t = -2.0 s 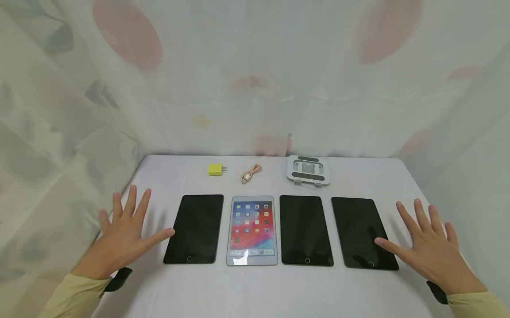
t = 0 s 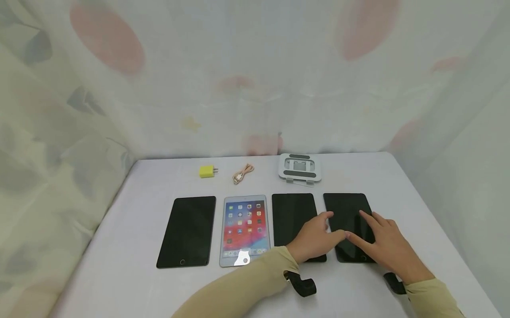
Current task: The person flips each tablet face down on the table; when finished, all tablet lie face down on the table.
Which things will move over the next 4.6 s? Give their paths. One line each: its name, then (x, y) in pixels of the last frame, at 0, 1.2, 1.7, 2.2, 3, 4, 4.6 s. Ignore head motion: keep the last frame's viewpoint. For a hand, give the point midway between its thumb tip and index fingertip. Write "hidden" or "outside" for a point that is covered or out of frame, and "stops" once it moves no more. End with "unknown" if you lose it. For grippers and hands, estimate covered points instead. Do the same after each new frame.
black and gray tablet: (352, 227) (353, 226) (350, 226) (346, 226) (341, 223) (336, 220) (334, 220)
left hand: (335, 223) (328, 214) (322, 212) (324, 224) (319, 208) (320, 203) (322, 200)
right hand: (351, 224) (348, 222) (343, 223) (338, 222) (332, 221) (329, 218) (328, 215)

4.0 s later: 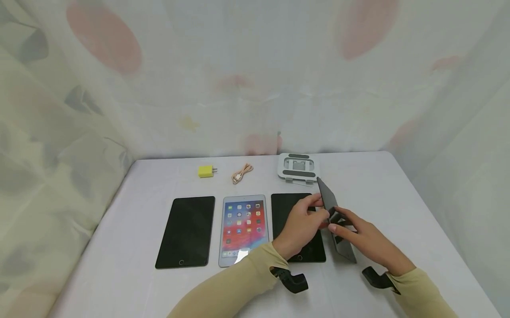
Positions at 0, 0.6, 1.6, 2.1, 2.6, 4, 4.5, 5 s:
black and gray tablet: (335, 220) (333, 220) (333, 220) (333, 220) (336, 219) (355, 224) stops
left hand: (319, 203) (321, 200) (324, 202) (325, 204) (328, 208) (332, 220) stops
right hand: (328, 218) (328, 215) (330, 214) (331, 214) (336, 212) (372, 219) (373, 225) (372, 228)

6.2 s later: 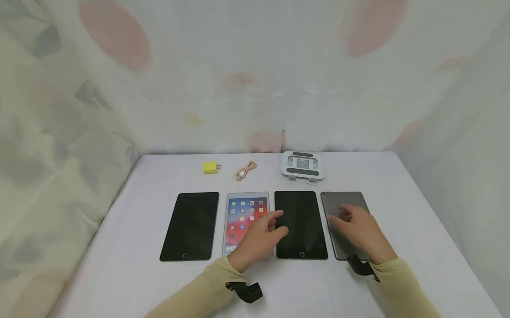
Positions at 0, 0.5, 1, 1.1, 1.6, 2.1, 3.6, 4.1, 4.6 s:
black and gray tablet: (300, 224) (300, 224) (300, 224) (300, 224) (299, 224) (298, 224) (297, 219) (294, 218) (293, 216)
left hand: (281, 222) (283, 223) (281, 221) (279, 220) (276, 218) (274, 215) (275, 205) (274, 202) (277, 199)
right hand: (330, 213) (300, 217) (298, 216) (298, 216) (299, 217) (298, 216) (294, 210) (288, 211) (285, 209)

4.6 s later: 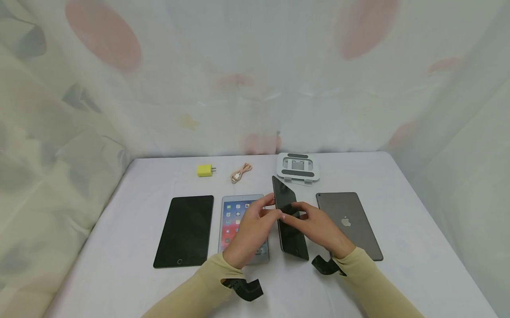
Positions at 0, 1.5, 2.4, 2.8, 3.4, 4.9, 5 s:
black and gray tablet: (289, 218) (285, 218) (287, 218) (291, 219) (301, 219) (299, 226) (298, 226)
left hand: (273, 202) (275, 200) (281, 199) (288, 201) (296, 207) (282, 216) (281, 216)
right hand: (281, 211) (276, 209) (280, 206) (288, 204) (304, 204) (315, 220) (314, 220)

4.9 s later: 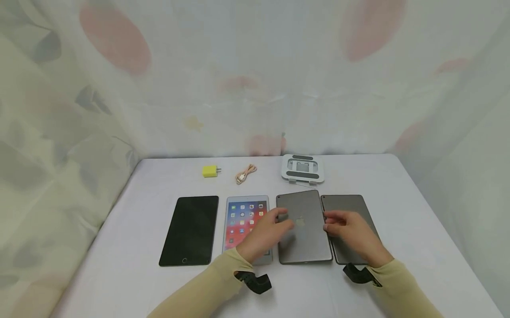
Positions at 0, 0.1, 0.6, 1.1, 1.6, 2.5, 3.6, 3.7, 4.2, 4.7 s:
left hand: (286, 217) (285, 217) (285, 216) (284, 217) (239, 222) (225, 227) (219, 217) (219, 216) (217, 213) (216, 210)
right hand: (320, 221) (319, 222) (317, 223) (314, 225) (278, 215) (252, 222) (252, 222) (251, 222) (246, 223) (237, 222)

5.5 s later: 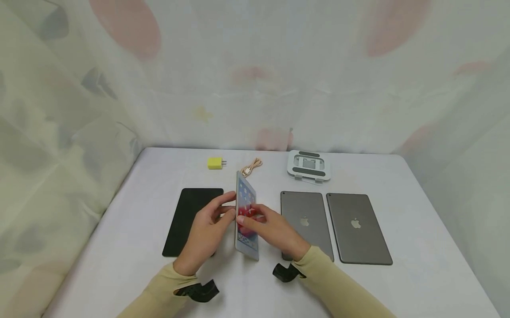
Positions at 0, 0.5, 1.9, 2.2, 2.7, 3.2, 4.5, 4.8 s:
white and gold tablet: (246, 216) (246, 216) (249, 216) (256, 217) (264, 219) (261, 221) (253, 224) (253, 224)
left hand: (230, 202) (231, 202) (241, 206) (249, 211) (250, 214) (244, 214) (232, 215) (232, 214)
right hand: (238, 212) (238, 211) (243, 206) (254, 204) (269, 208) (271, 212) (268, 219) (268, 220)

